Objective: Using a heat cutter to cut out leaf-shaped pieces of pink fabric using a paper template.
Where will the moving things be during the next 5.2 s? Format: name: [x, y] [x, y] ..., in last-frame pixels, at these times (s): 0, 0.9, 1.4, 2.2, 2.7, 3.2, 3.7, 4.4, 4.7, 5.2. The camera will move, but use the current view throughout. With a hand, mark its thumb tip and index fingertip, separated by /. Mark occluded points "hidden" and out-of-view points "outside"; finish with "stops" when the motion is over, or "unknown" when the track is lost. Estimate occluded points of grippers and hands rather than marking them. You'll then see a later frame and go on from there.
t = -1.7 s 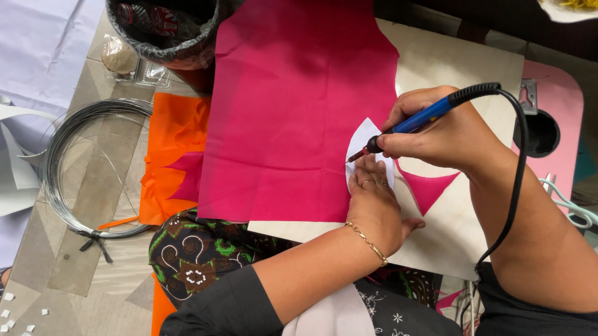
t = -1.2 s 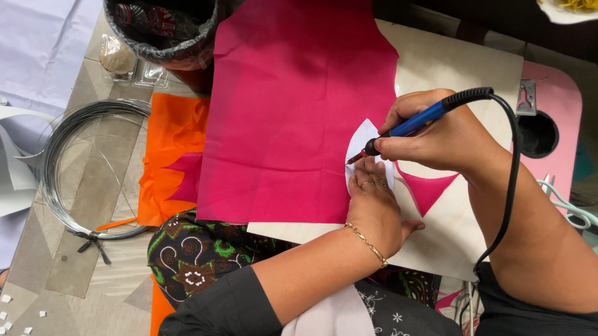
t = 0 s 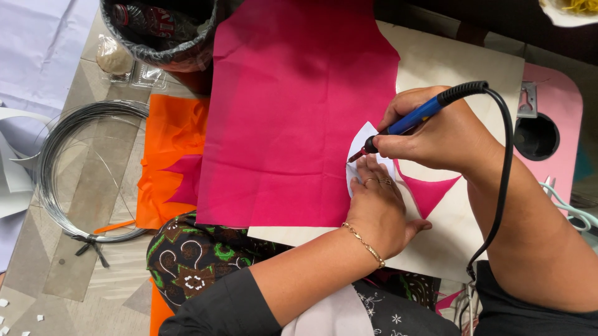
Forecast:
blue-handled heat cutter: [411, 120] [411, 110] [414, 105] [417, 101] [419, 98] [422, 96] [428, 93] [433, 88] [436, 86] [440, 84]
left hand: [429, 223]/[382, 165] [430, 221]/[384, 166] [432, 214]/[385, 166] [432, 213]/[384, 170] [432, 210]/[382, 169] [433, 210]/[384, 169] [433, 209]/[385, 169] [434, 207]/[385, 169] [434, 207]/[386, 165] [435, 205]/[397, 156]
right hand: [381, 142]/[383, 141] [380, 133]/[387, 132] [383, 128]/[388, 128] [381, 123]/[392, 124] [384, 119]/[393, 118] [387, 118]/[394, 116] [389, 115]/[396, 111] [395, 112]/[402, 108] [398, 109]/[401, 106] [405, 107]/[406, 102]

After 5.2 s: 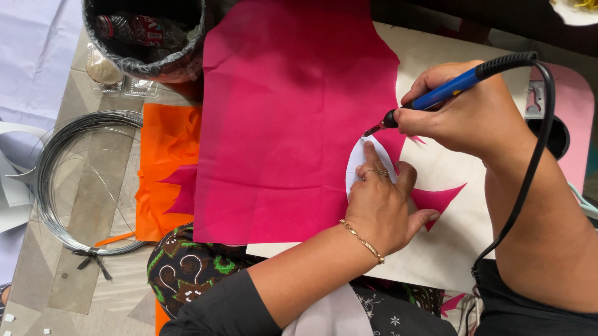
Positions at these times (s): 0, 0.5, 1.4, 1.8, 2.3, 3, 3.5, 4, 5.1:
blue-handled heat cutter: [440, 94] [444, 92] [447, 86] [450, 84] [451, 83] [521, 130] [480, 292] [398, 262] [386, 258]
left hand: [437, 215]/[397, 164] [435, 213]/[397, 162] [436, 212]/[395, 161] [436, 212]/[394, 161] [436, 211]/[391, 159] [365, 169]/[370, 171] [357, 136]/[362, 150] [359, 142]/[366, 152] [370, 137]/[372, 153]
right hand: [404, 119]/[405, 114] [406, 117]/[408, 110] [405, 112]/[413, 106] [408, 110]/[415, 106] [409, 109]/[414, 106] [465, 115]/[480, 121] [441, 257]/[459, 262] [378, 235]/[392, 246] [367, 231]/[378, 241]

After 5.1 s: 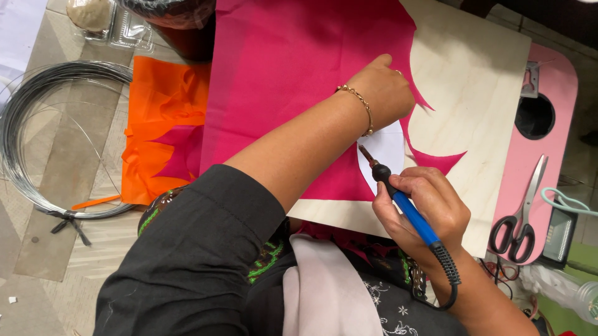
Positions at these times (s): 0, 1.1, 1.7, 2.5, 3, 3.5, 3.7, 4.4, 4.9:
blue-handled heat cutter: [404, 203] [407, 211] [406, 210] [410, 212] [412, 217] [417, 221] [418, 223] [427, 225] [432, 229]
left hand: [378, 101]/[380, 117] [375, 108]/[378, 119] [374, 107]/[377, 119] [372, 110]/[376, 121] [369, 116]/[374, 124] [369, 118]/[372, 127] [365, 121]/[372, 127] [361, 136]/[372, 128] [359, 143]/[373, 130]
right hand: [384, 179]/[397, 186] [388, 189]/[399, 195] [388, 187]/[401, 194] [390, 191]/[401, 196] [393, 196]/[401, 201] [395, 199]/[406, 206] [398, 202]/[407, 209] [401, 208]/[415, 213] [406, 214]/[419, 216]

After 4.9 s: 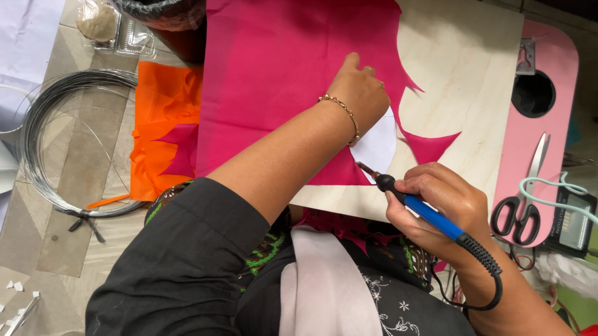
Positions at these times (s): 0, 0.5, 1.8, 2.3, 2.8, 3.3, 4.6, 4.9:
blue-handled heat cutter: [416, 204] [418, 205] [432, 221] [436, 228] [441, 234] [443, 240] [414, 146] [416, 158]
white leaf-shaped paper template: [373, 135] [373, 135] [373, 135] [373, 135] [373, 135] [373, 135] [378, 136] [376, 160]
left hand: [350, 130]/[363, 116] [349, 146]/[365, 115] [347, 140]/[361, 116] [347, 141]/[360, 116] [348, 142]/[358, 117] [347, 141]/[357, 116] [318, 161]/[307, 112] [366, 154]/[363, 112]
right hand: [390, 191]/[402, 192] [392, 192]/[405, 193] [405, 206]/[418, 208] [410, 211]/[422, 214] [414, 216]/[426, 220] [417, 222]/[430, 227] [379, 159]/[406, 134] [379, 179]/[405, 149]

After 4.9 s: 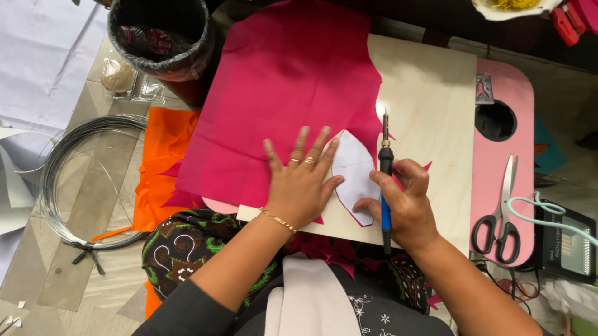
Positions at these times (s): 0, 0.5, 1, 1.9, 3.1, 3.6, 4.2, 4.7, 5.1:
blue-handled heat cutter: [386, 179] [393, 110] [389, 101] [412, 172] [464, 152] [499, 117] [487, 116] stops
white leaf-shaped paper template: [353, 176] [353, 176] [353, 176] [353, 176] [353, 176] [353, 176] [353, 176] [348, 186] [360, 209]
left hand: [343, 178]/[338, 140] [351, 187]/[347, 153] [341, 192]/[346, 159] [339, 190]/[348, 157] [341, 191]/[350, 159] [341, 193]/[352, 160] [342, 192]/[340, 146] [326, 177]/[330, 142] [319, 177]/[332, 145]
right hand: [356, 200]/[375, 171] [354, 127]/[385, 101] [361, 123]/[379, 100] [393, 161]/[398, 155] [461, 139]/[464, 133] [519, 112]/[498, 110] [489, 130]/[486, 117] [342, 212]/[364, 163] [370, 254]/[357, 242]

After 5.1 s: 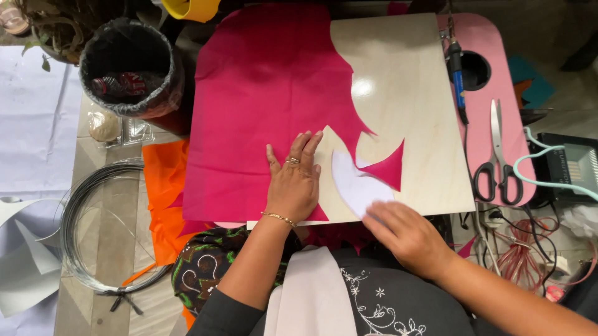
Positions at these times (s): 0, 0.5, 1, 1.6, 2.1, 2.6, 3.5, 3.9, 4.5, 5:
white leaf-shaped paper template: [361, 188] [405, 147] [316, 137] [277, 175] [284, 164] [418, 132] [336, 130] stops
large pink fabric sheet: [269, 117] [269, 117] [269, 117] [269, 117] [269, 117] [269, 118] [271, 146] stops
pink leaf-shaped fabric piece: hidden [418, 166] [382, 112] outside hidden hidden hidden hidden hidden hidden
left hand: [316, 168]/[319, 134] [332, 177]/[340, 135] [323, 150]/[311, 177] [274, 169]/[269, 168] [280, 170]/[282, 167] [304, 187]/[294, 156] [326, 152]/[315, 121] [335, 159]/[332, 133] [337, 145]/[334, 122] [339, 149]/[335, 117]
right hand: [381, 226]/[366, 218] [458, 166]/[464, 146] [429, 125]/[428, 128] outside [458, 12]/outside [427, 161]/[458, 128] [355, 143]/[355, 130] [370, 163]/[373, 145] [370, 176]/[374, 163] [371, 174]/[378, 156]

